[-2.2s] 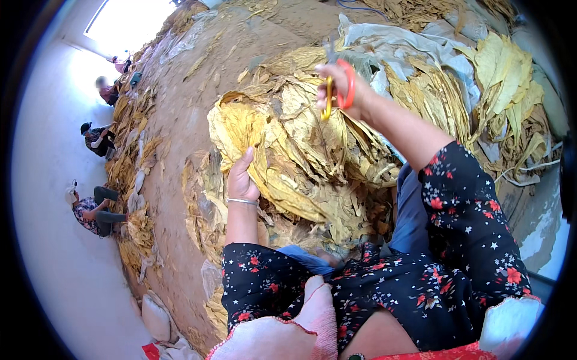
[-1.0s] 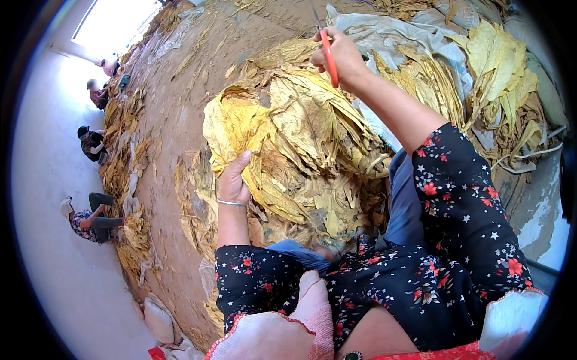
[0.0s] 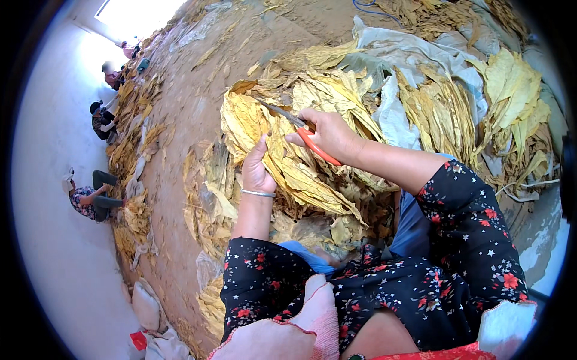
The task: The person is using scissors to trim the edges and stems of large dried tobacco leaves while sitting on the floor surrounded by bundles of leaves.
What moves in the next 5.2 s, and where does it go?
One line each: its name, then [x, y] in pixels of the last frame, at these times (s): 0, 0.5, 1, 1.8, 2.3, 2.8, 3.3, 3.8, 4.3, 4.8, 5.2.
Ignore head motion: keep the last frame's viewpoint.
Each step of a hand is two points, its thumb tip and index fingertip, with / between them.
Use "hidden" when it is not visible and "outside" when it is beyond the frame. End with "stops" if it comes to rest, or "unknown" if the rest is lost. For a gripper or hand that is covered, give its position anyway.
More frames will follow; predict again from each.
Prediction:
scissors with orange and yellow handles: [303, 131] [301, 137] [299, 129] [302, 134] [302, 159] [311, 171] [334, 118] [340, 121] [335, 87] [325, 126] [310, 169]
bunch of golden tobacco leaves: [272, 151] [272, 145] [276, 146] [280, 152] [259, 144] [253, 140] [263, 155] [287, 152] [286, 155] [267, 159] [267, 162]
left hand: [263, 135]/[273, 128] [265, 132]/[271, 120] [268, 133]/[275, 122] [262, 132]/[270, 129] [214, 137]/[239, 114] [236, 141]/[245, 125] [242, 153]/[250, 144] [274, 161]/[278, 148] [275, 162]/[277, 154] [213, 142]/[220, 129] [209, 138]/[215, 129]
right hand: [291, 142]/[303, 128] [286, 151]/[302, 131] [286, 142]/[297, 123] [284, 152]/[298, 134] [300, 171]/[287, 150] [311, 169]/[301, 163] [320, 131]/[317, 105] [337, 135]/[322, 111] [323, 104]/[323, 99] [308, 140]/[308, 130] [300, 177]/[294, 185]

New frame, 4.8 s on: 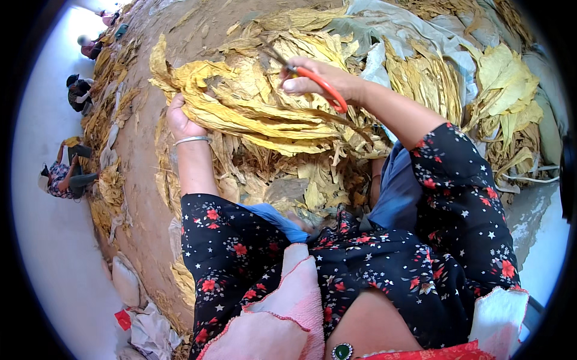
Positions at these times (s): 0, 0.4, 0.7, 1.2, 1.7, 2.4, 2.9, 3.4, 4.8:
scissors with orange and yellow handles: [305, 76] [284, 120] [299, 107] [320, 59] [298, 96] [295, 101] [296, 84] [291, 89] [292, 90]
bunch of golden tobacco leaves: [239, 112] [238, 115] [245, 95] [265, 32] [243, 62] [245, 79] [248, 89] [255, 82] [259, 86]
left hand: [183, 93]/[191, 80] [179, 92]/[187, 82] [170, 98]/[176, 91] [174, 99]/[200, 112] [260, 66]/[283, 57] [270, 84]/[278, 79] [266, 91]/[269, 84] [281, 92]/[285, 87] [285, 102]/[291, 105]
right hand: [284, 88]/[286, 81] [272, 128]/[266, 138] [287, 110]/[290, 123] [313, 53]/[294, 58] [283, 97]/[274, 105] [272, 110]/[287, 110] [279, 95]/[291, 70] [284, 110]/[292, 76] [289, 107]/[297, 79]

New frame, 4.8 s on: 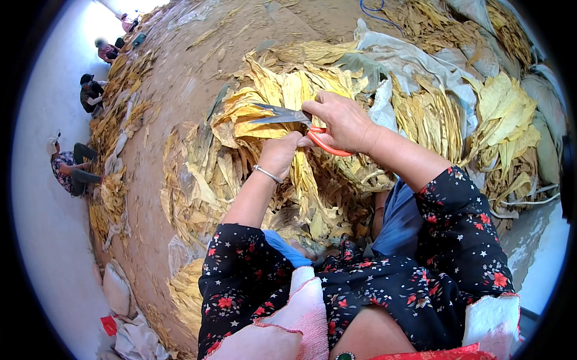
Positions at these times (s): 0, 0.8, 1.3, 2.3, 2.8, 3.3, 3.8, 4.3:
scissors with orange and yellow handles: [310, 126] [295, 140] [313, 119] [321, 124] [302, 109] [321, 109] [306, 120] [320, 105]
bunch of golden tobacco leaves: [278, 119] [266, 121] [278, 109] [225, 105] [282, 125] [277, 131] [288, 125] [282, 122]
left hand: [300, 136]/[305, 138] [281, 118]/[286, 120] [281, 111]/[283, 116] [241, 127]/[239, 121] [300, 142]/[299, 128] [282, 112]/[283, 110] [255, 105]/[278, 97] [278, 118]/[277, 101]
right hand: [307, 142]/[315, 115] [293, 160]/[299, 131] [301, 135]/[311, 134] [316, 135]/[313, 123] [300, 108]/[304, 96] [304, 114]/[305, 100] [293, 133]/[303, 114] [305, 111]/[308, 105]

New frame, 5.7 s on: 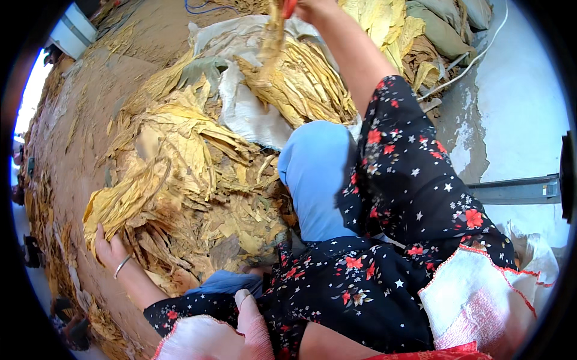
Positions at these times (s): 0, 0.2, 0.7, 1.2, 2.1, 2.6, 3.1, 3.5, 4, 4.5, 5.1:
scissors with orange and yellow handles: [288, 7] [314, 19] [270, 36] [169, 157] [181, 183] [136, 226] [114, 217] [113, 194] [156, 146] [197, 115] [198, 120]
bunch of golden tobacco leaves: [124, 198] [133, 204] [106, 218] [81, 277] outside [104, 319] [95, 270] [88, 258] [142, 350] outside [217, 345]
long brownish-yellow tobacco leaf: [272, 40] [328, 61] [297, 82] hidden hidden hidden hidden hidden hidden hidden hidden
left hand: [105, 226]/[104, 220] [104, 222]/[108, 217] [106, 223]/[99, 214] [97, 308]/[82, 283] outside [138, 343]/[118, 324] [118, 304]/[97, 274] [110, 299]/[91, 270] outside/[139, 348] outside [232, 354]/[227, 359]
right hand: outside [303, 14]/[305, 12] [259, 46]/[262, 36] [172, 160]/[165, 149] [187, 188]/[179, 178] [126, 253]/[137, 231] [96, 232]/[116, 231] [91, 199]/[106, 203] [126, 160]/[141, 159] [167, 128]/[178, 128] [177, 131]/[190, 123]

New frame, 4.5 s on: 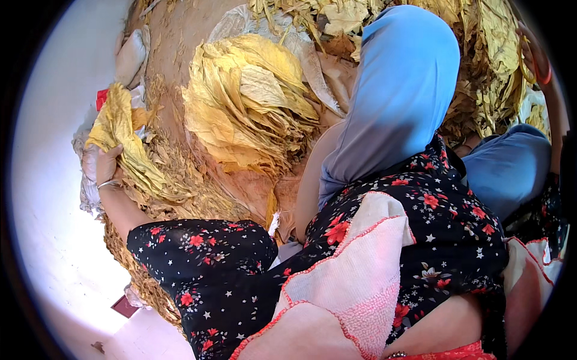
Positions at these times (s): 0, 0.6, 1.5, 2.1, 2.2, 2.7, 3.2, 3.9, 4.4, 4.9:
scissors with orange and yellow handles: hidden [541, 70] hidden hidden hidden [527, 90] [510, 80] [518, 59] [516, 50] [535, 68]
bunch of golden tobacco leaves: [124, 139] [219, 108] [212, 86] hidden hidden hidden hidden hidden hidden hidden
bunch of pale yellow tobacco leaves: [496, 58] [496, 58] [496, 58] [496, 58] [496, 58] [507, 34] [502, 28] [514, 25] hidden hidden
left hand: [120, 145]/[115, 131] [217, 129]/[204, 129] [177, 44]/[173, 39] [503, 47]/[486, 5] [501, 64]/[478, 9] [501, 50]/[478, 31] [491, 37]/[480, 36] [517, 53]/[513, 58] [526, 63]/[522, 63] [521, 55]/[520, 59]

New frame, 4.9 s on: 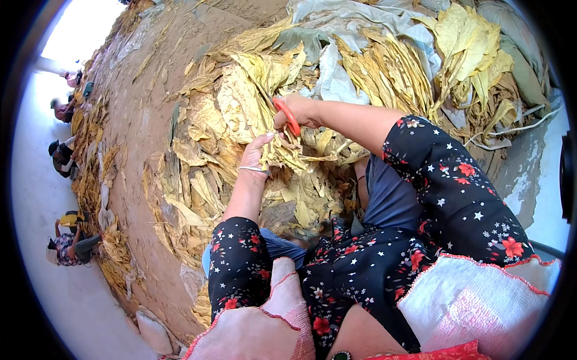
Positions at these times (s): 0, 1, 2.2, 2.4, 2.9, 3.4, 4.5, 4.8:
scissors with orange and yellow handles: [283, 112] [293, 119] [339, 75] [337, 77] [330, 81] [315, 84] [325, 77] [330, 77]
bunch of pale yellow tobacco leaves: [257, 103] [263, 104] [218, 44] [244, 56] [222, 36] [235, 69] [239, 46] [247, 79]
left hand: [270, 136]/[278, 129] [268, 136]/[283, 127] [226, 86]/[205, 67] [234, 86]/[224, 64] [218, 62]/[200, 49] [235, 109]/[226, 94] [243, 89]/[229, 69] [268, 121]/[256, 98]
right hand: [276, 127]/[278, 120] [271, 133]/[292, 131] [331, 87]/[337, 81] [333, 87]/[339, 81] [329, 92]/[330, 85] [317, 97]/[319, 90] [323, 88]/[331, 86] [325, 90]/[329, 83]

